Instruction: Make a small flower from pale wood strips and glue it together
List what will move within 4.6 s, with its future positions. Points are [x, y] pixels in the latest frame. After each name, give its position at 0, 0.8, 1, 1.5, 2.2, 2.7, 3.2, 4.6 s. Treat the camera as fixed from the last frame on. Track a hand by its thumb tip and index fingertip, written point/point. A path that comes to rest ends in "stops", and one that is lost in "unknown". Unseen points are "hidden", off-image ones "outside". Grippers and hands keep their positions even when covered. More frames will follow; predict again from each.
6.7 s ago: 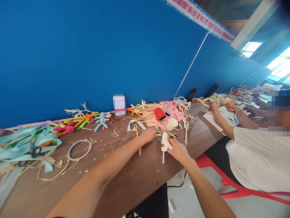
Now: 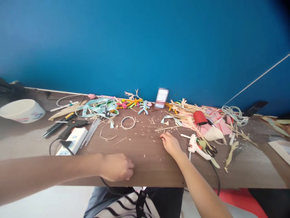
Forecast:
thin pale wood strip: hidden hidden hidden [164, 127] [159, 129] [159, 131] [160, 133] [159, 135]
black power cord with plug: [102, 180] [70, 159] stops
left hand: [130, 178]/[130, 182] [117, 174]/[141, 157] [120, 163]/[140, 148] [160, 132]/[162, 132] [160, 131]/[161, 129] [159, 132]/[160, 133] [157, 133]/[158, 134] [160, 133]/[161, 133]
right hand: [164, 138]/[161, 137] [148, 179]/[142, 157] [147, 168]/[142, 148] [167, 132]/[165, 132] [160, 131]/[161, 131] [162, 133]/[161, 131] [162, 133]/[162, 135] [160, 133]/[162, 137]

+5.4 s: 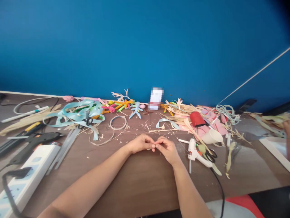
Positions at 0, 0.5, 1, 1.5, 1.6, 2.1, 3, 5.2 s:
left hand: [156, 146]/[156, 149] [158, 144]/[157, 149] [159, 146]/[157, 150] [157, 142]/[157, 146] [158, 142]/[158, 146] [156, 144]/[156, 147] [157, 143]/[158, 147] [155, 138]/[156, 139]
right hand: [156, 145]/[155, 145] [158, 142]/[157, 140] [158, 145]/[158, 145] [158, 140]/[158, 142] [159, 139]/[158, 141] [156, 143]/[155, 143] [159, 141]/[155, 139] unknown

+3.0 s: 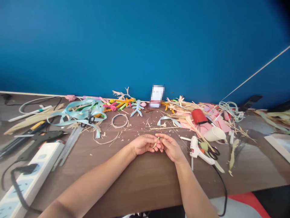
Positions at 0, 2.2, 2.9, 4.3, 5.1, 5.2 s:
black-handled scissors: [211, 151] hidden [177, 155] [173, 161] [156, 159] [156, 159]
thin pale wood strip: [156, 142] [155, 138] [157, 142] [152, 133] [159, 148] [160, 147]
left hand: [159, 141]/[160, 144] [157, 135]/[158, 136] [158, 140]/[159, 141] [154, 133]/[155, 134] [163, 147]/[162, 150] [164, 147]/[163, 150]

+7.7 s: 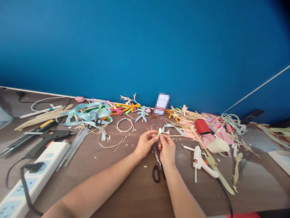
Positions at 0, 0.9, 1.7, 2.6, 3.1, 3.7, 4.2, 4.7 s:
left hand: [159, 138]/[158, 133] [158, 137]/[158, 135] [158, 138]/[157, 138] [157, 138]/[159, 137] [157, 139]/[161, 137] [158, 140]/[162, 138] [158, 141]/[161, 140] [157, 140]/[160, 141]

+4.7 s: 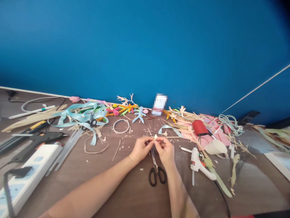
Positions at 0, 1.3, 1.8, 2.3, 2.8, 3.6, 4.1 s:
black-handled scissors: [156, 168] [156, 168] [156, 168] [156, 168] [156, 168] [155, 164] [165, 167]
thin pale wood strip: [155, 140] [156, 144] [155, 148] [153, 142] [153, 141] [151, 137] [148, 136]
small pale wood petal: [156, 137] [158, 139] [157, 141] [152, 136] [153, 137] [149, 132] [146, 132]
left hand: [154, 142]/[156, 142] [157, 143]/[157, 143] [158, 147]/[156, 147] [154, 140]/[153, 141] [155, 141]/[154, 142] [151, 135]/[151, 138] [148, 132]/[148, 133]
right hand: [155, 142]/[156, 140] [157, 140]/[159, 143] [156, 143]/[158, 145] [156, 143]/[156, 145] [153, 143]/[152, 146] [157, 166]/[159, 167] [164, 173]/[164, 174]

